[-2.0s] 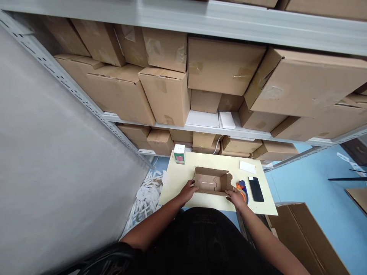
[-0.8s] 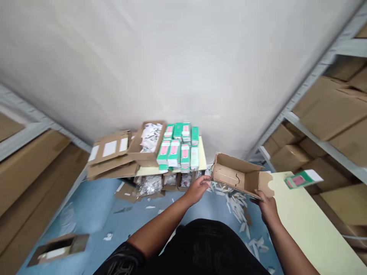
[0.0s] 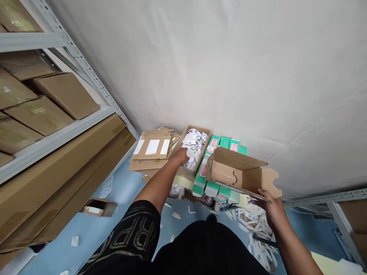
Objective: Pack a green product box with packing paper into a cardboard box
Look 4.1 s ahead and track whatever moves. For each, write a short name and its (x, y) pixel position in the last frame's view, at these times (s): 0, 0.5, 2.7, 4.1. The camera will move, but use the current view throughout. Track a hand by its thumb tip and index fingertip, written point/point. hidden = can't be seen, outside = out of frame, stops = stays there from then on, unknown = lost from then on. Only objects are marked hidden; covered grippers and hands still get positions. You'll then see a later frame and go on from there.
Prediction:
small brown cardboard box: (238, 173) (233, 166) outside outside
left hand: (189, 160)/(188, 151) (192, 158)/(191, 156) outside outside
right hand: (257, 190)/(258, 189) (249, 177)/(251, 177) outside outside

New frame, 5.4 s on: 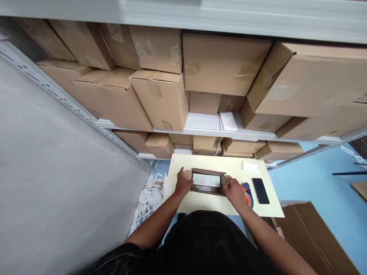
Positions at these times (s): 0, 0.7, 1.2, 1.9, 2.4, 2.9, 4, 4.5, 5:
small brown cardboard box: (207, 182) (209, 184) (184, 223) outside outside outside hidden outside (200, 237)
green product box: (206, 180) (208, 184) (181, 227) outside outside outside hidden outside (200, 239)
crumpled white packing paper: hidden hidden hidden hidden hidden hidden hidden outside (194, 248)
left hand: (192, 181)/(183, 167) (200, 194)/(196, 191) (171, 274)/(168, 257) unknown
right hand: (226, 185)/(227, 186) (225, 185)/(224, 183) (203, 209)/(199, 201) outside unknown

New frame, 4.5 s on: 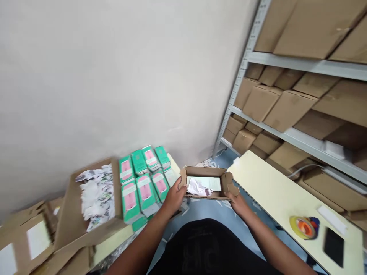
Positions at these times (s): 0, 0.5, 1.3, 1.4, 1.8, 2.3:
small brown cardboard box: (205, 183) (261, 185) (273, 174) (274, 173) (280, 171) (278, 172)
green product box: (205, 183) (260, 186) (273, 174) (274, 174) (279, 172) (279, 172)
crumpled white packing paper: (198, 188) (253, 185) (268, 171) (268, 171) (275, 169) (275, 169)
left hand: (185, 185)/(182, 177) (246, 176)/(239, 172) (262, 165)/(258, 162) (262, 164)/(259, 162) (266, 162)/(263, 161) (268, 168)/(267, 168)

